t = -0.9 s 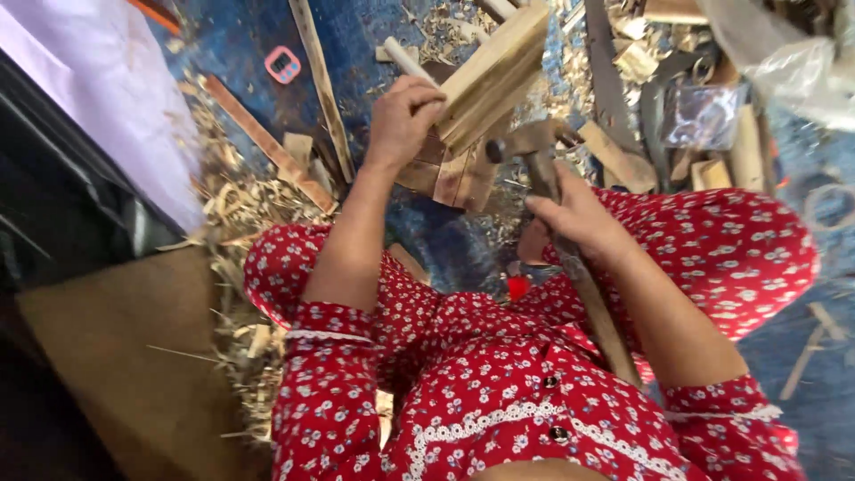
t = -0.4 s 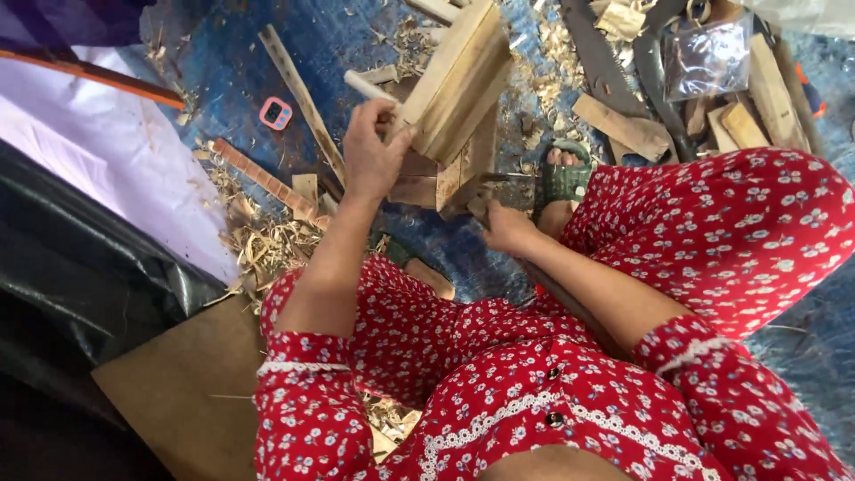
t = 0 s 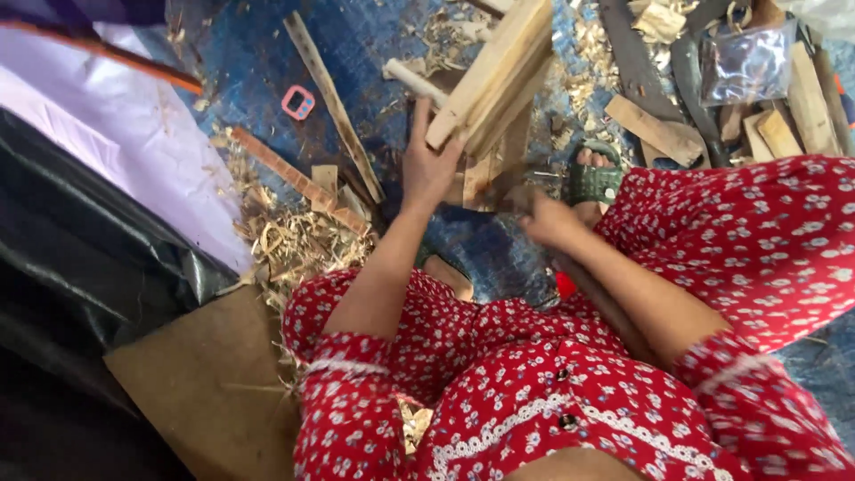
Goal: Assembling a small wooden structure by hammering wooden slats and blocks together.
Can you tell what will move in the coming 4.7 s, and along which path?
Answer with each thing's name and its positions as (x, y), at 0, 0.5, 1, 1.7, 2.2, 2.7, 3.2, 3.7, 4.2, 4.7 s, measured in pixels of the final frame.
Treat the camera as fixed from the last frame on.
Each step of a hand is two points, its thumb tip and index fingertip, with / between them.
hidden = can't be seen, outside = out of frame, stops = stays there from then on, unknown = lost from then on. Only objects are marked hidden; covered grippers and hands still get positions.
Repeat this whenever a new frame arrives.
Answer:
claw hammer with wooden handle: (572, 270) (514, 5) (502, 24) (494, 42) (571, 110) (559, 192) (573, 190) (596, 196) (571, 202) (573, 203)
wooden slat structure with pale legs: (492, 73) (469, 79) (454, 77) (463, 90) (469, 84) (463, 106) (455, 99) (465, 114) stops
left hand: (467, 135)/(426, 95) (446, 127)/(431, 114) (447, 131)/(434, 115) (444, 135)/(436, 133) (446, 131)/(426, 114) (448, 128)/(430, 110) (451, 124)/(432, 111) (454, 133)/(437, 117) (461, 134)/(428, 114) (465, 128)/(437, 112)
right hand: (525, 222)/(535, 200) (528, 29)/outside (519, 32)/(486, 20) (501, 50)/(491, 40) (553, 150)/(562, 112) (494, 142)/(484, 68) (490, 150)/(480, 91) (511, 144)/(506, 89) (504, 155)/(492, 90) (494, 160)/(478, 102)

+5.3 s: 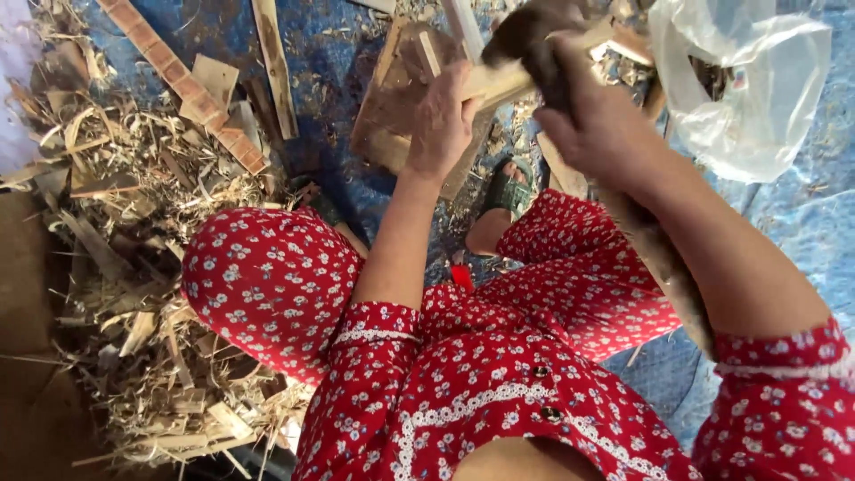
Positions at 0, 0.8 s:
right hand: (546, 121)/(555, 41) (569, 103)/(598, 25)

